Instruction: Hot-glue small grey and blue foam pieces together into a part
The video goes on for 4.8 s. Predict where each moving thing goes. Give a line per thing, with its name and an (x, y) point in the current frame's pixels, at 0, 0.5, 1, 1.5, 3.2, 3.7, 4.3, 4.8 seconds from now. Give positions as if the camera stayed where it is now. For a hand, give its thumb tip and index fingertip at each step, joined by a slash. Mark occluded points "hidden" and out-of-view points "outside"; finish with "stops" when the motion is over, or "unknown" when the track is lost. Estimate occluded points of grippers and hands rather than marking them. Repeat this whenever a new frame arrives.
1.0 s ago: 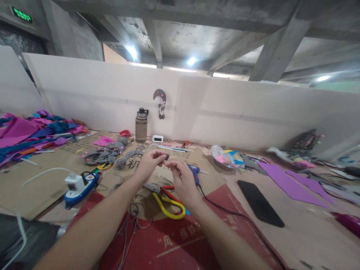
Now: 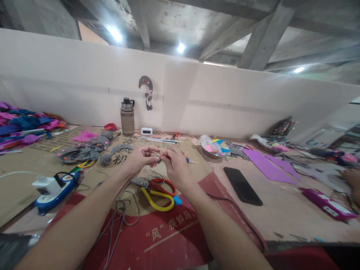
small grey pompom-like piece: (159, 154) (154, 151) (160, 154) (159, 153) (129, 138) (132, 139) (147, 145) (150, 148)
scissors with yellow and red handles: (154, 191) (154, 191) (154, 191) (154, 191) hidden (169, 178) (169, 163) (169, 163)
left hand: (160, 159)/(160, 151) (155, 151)/(155, 148) (156, 148)/(160, 151) (156, 151)/(156, 153) (130, 138)/(129, 137) (132, 138)/(131, 138) (147, 145)/(145, 147) (152, 148)/(152, 147)
right hand: (163, 155)/(160, 159) (164, 154)/(162, 153) (165, 154)/(165, 157) (166, 153)/(165, 152) unknown

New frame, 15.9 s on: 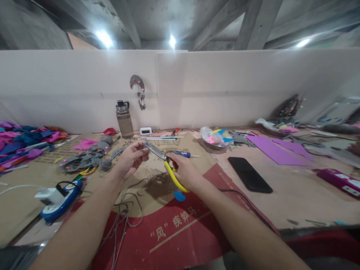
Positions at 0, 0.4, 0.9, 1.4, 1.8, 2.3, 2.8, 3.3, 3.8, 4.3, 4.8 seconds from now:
right hand: (168, 166)/(164, 157) (170, 165)/(167, 155) (170, 165)/(168, 156) (168, 162)/(167, 153) (171, 163)/(169, 154) (174, 162)/(169, 154) (174, 163)/(169, 154) (170, 164)/(168, 154) (172, 164)/(168, 155) (172, 166)/(169, 154) (169, 165)/(168, 156)

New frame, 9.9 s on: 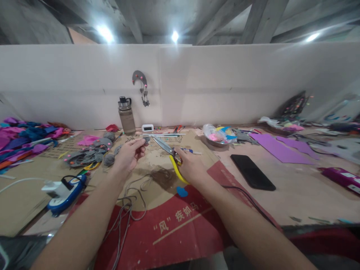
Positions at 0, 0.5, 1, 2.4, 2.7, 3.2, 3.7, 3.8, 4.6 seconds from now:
small grey pompom-like piece: (147, 140) (148, 143) (149, 144) (151, 144) (151, 144) (151, 143) (151, 144) (151, 144) (154, 146)
scissors with yellow and red handles: (173, 157) (172, 158) (172, 157) (172, 158) (171, 158) (171, 158) (172, 157) (173, 157) (172, 170)
left hand: (146, 141)/(146, 142) (149, 144)/(147, 141) (151, 146)/(151, 141) (152, 147)/(152, 142) (153, 148)/(153, 142) (153, 148)/(152, 144) (154, 147)/(153, 142) (153, 147)/(153, 142) (155, 145)/(155, 146)
right hand: (177, 159)/(173, 150) (174, 161)/(171, 150) (174, 160)/(171, 150) (175, 163)/(172, 151) (175, 161)/(172, 151) (175, 161)/(172, 151) (175, 161)/(171, 153) (175, 160)/(172, 153) (175, 169)/(175, 167)

